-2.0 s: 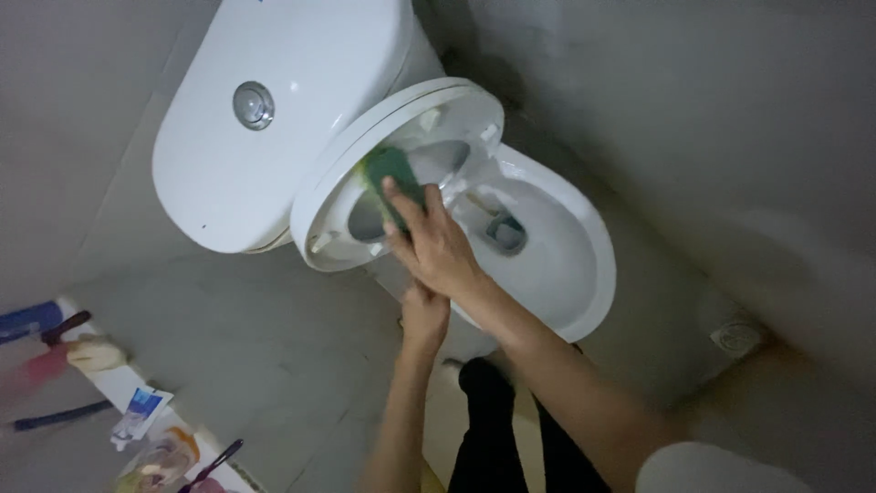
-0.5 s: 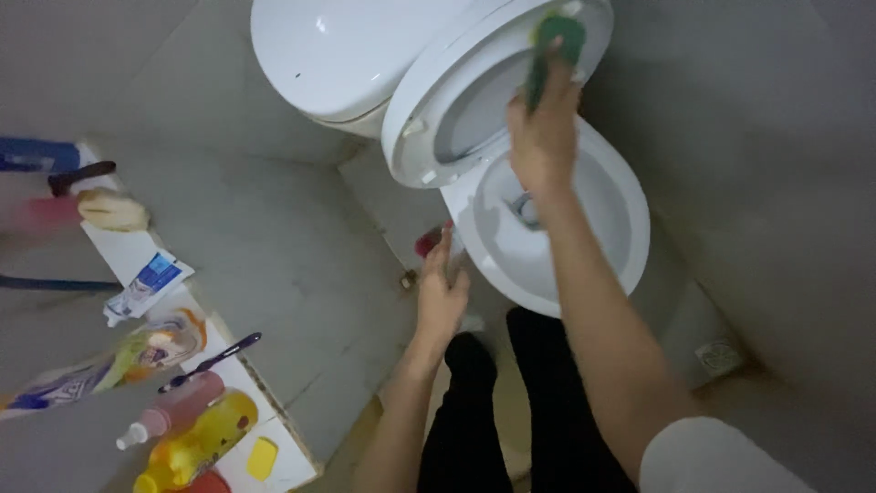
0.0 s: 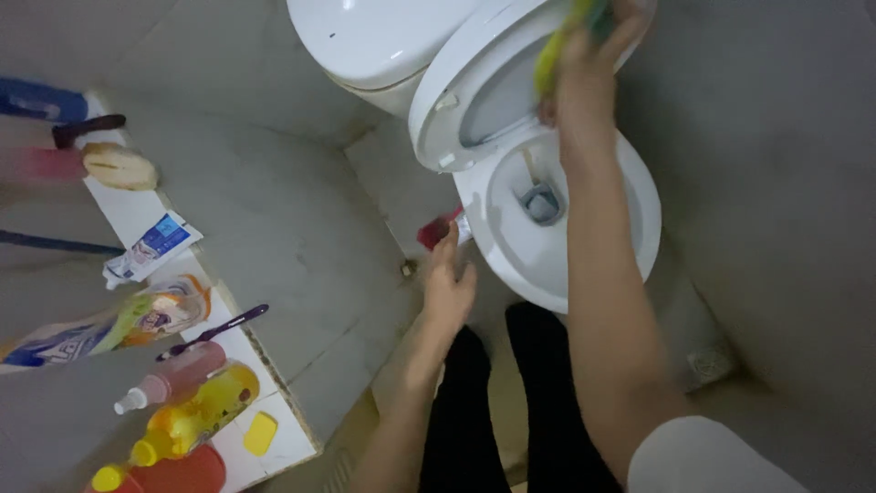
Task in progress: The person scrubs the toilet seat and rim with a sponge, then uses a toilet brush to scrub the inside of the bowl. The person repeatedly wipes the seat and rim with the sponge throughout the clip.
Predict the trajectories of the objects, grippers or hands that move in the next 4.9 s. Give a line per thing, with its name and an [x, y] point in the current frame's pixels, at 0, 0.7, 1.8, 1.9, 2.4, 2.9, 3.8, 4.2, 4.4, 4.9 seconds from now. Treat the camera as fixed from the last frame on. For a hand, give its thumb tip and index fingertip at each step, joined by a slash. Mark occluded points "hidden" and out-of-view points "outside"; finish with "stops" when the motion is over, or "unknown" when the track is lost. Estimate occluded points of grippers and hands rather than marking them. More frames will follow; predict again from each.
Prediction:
green and yellow scrubbing sponge: [572, 38] [584, 60] [626, 143] [623, 139] [568, 130] [604, 105] [597, 80] [597, 67] [591, 52] [600, 77]
left hand: [467, 265]/[451, 223] [490, 257]/[480, 210] [488, 258]/[475, 214] [486, 260]/[477, 216] [487, 263]/[476, 220] [497, 256]/[487, 212] [502, 264]/[489, 221] [500, 264]/[485, 224] [498, 266]/[481, 222] [477, 264]/[461, 221]
right hand: [581, 43]/[615, 9] [561, 74]/[609, 57] [623, 136]/[663, 137] [630, 132]/[655, 145] [578, 122]/[576, 124] [609, 114]/[632, 109] [599, 63]/[613, 57] [598, 54]/[611, 50] [583, 54]/[627, 28] [595, 90]/[634, 85]

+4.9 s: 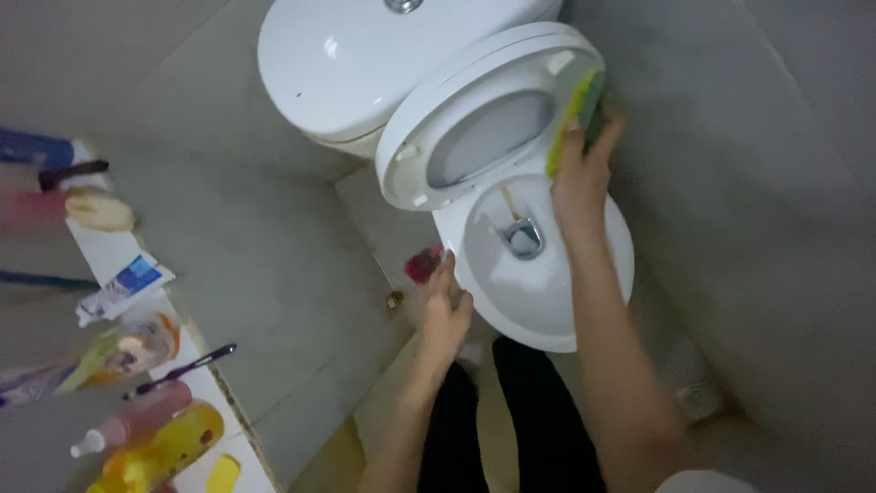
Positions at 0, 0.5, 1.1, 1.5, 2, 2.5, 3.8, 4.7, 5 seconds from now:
green and yellow scrubbing sponge: [578, 119] [542, 103] [531, 141] [465, 160] [448, 167] [461, 148] [497, 132] [483, 151] [475, 168]
left hand: [465, 294]/[450, 252] [464, 299]/[443, 258] [460, 295]/[441, 255] [443, 300]/[420, 261] [429, 308]/[402, 267] [430, 320]/[405, 282] [420, 321]/[392, 281] [412, 323]/[392, 291] [415, 321]/[394, 288]
right hand: [572, 131]/[610, 127] [537, 117]/[568, 74] [510, 173]/[542, 126] [447, 196]/[461, 152] [436, 200]/[445, 147] [435, 179]/[451, 133] [478, 176]/[501, 131] [480, 185]/[467, 158] [487, 191]/[481, 171]

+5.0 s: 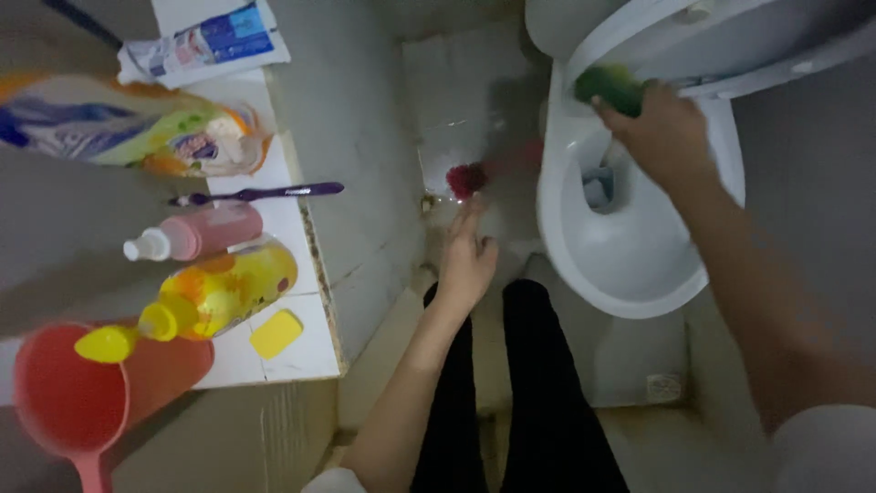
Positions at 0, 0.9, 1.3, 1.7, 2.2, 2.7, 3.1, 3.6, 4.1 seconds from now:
green and yellow scrubbing sponge: [615, 90] [579, 129] [535, 144] [535, 140] [573, 141] [576, 108] [618, 79] [681, 75] [664, 65]
left hand: [487, 238]/[476, 194] [536, 233]/[533, 182] [525, 239]/[515, 202] [522, 242]/[517, 201] [511, 242]/[504, 204] [496, 241]/[490, 195] [493, 240]/[484, 196] [489, 236]/[480, 191] [484, 237]/[472, 193]
right hand: [615, 122]/[620, 96] [569, 149]/[598, 129] [524, 139]/[551, 141] [526, 141]/[555, 139] [588, 133]/[587, 135] [588, 104]/[567, 108] [632, 75]/[630, 77] [640, 105]/[705, 79] [617, 105]/[668, 45]

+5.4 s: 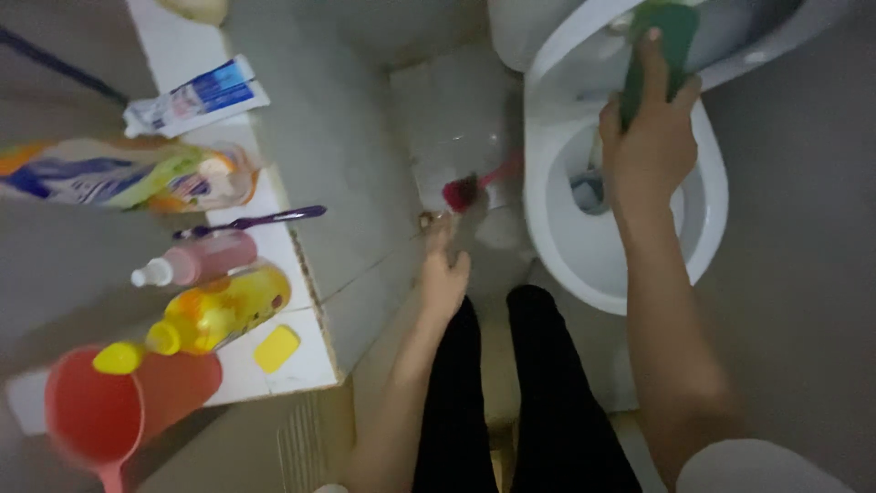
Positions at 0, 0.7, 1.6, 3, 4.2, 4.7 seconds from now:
green and yellow scrubbing sponge: [656, 60] [664, 60] [701, 52] [690, 40] [525, 96] [534, 104]
left hand: [462, 253]/[446, 214] [451, 259]/[430, 228] [453, 265]/[441, 234] [484, 221]/[465, 178] [477, 227]/[461, 183] [467, 191]/[450, 161]
right hand: [615, 102]/[651, 35] [638, 113]/[662, 41] [689, 96]/[700, 21] [700, 112]/[674, 75] [553, 116]/[499, 106] [554, 128]/[512, 120]

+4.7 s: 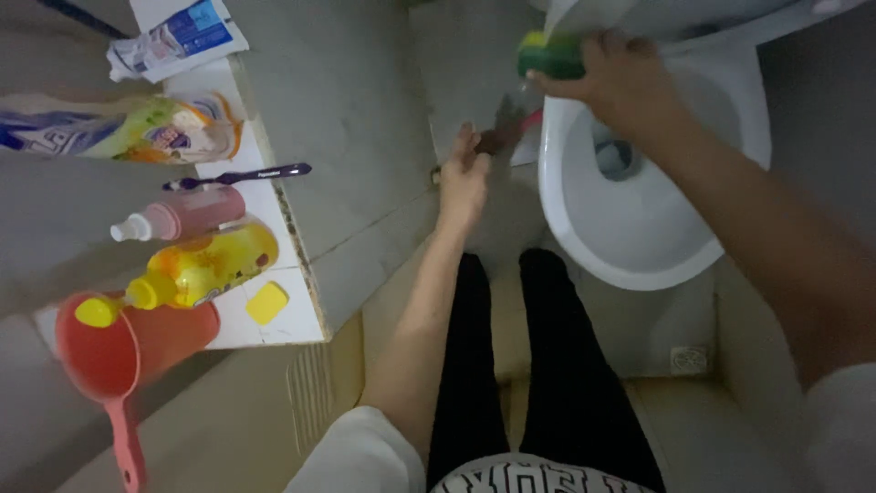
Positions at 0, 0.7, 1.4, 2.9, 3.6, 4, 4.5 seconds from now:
green and yellow scrubbing sponge: [558, 56] [544, 96] [442, 12] [419, 77] [576, 112] [590, 85] [548, 90]
left hand: [482, 155]/[465, 122] [496, 140]/[480, 116] [521, 104]/[510, 74] [532, 111]/[518, 90] [473, 147]/[481, 145] [484, 157]/[475, 158] [492, 156]/[486, 162]
right hand: [580, 85]/[533, 76] [545, 151]/[525, 105] [425, 45]/outside [429, 135]/[419, 89] [581, 141]/[550, 119] [598, 112]/[570, 90] [577, 82]/[558, 86]

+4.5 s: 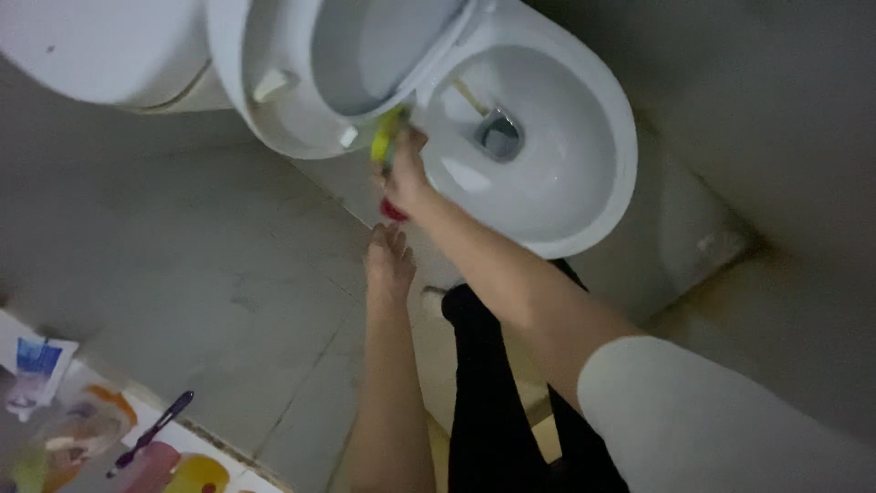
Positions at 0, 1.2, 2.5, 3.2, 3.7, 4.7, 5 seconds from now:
green and yellow scrubbing sponge: [390, 140] [545, 35] [505, 21] [510, 17] outside outside [495, 10]
left hand: [379, 227]/[385, 227] [414, 213]/[409, 211] [420, 201]/[407, 201] [422, 201]/[407, 198] [424, 201]/[408, 198] [438, 184]/[426, 180] [434, 184]/[422, 179]
right hand: [405, 122]/[399, 128] [495, 93]/[503, 59] [489, 65]/[517, 11] [485, 59]/[505, 6] [461, 35]/outside outside [490, 3]/outside

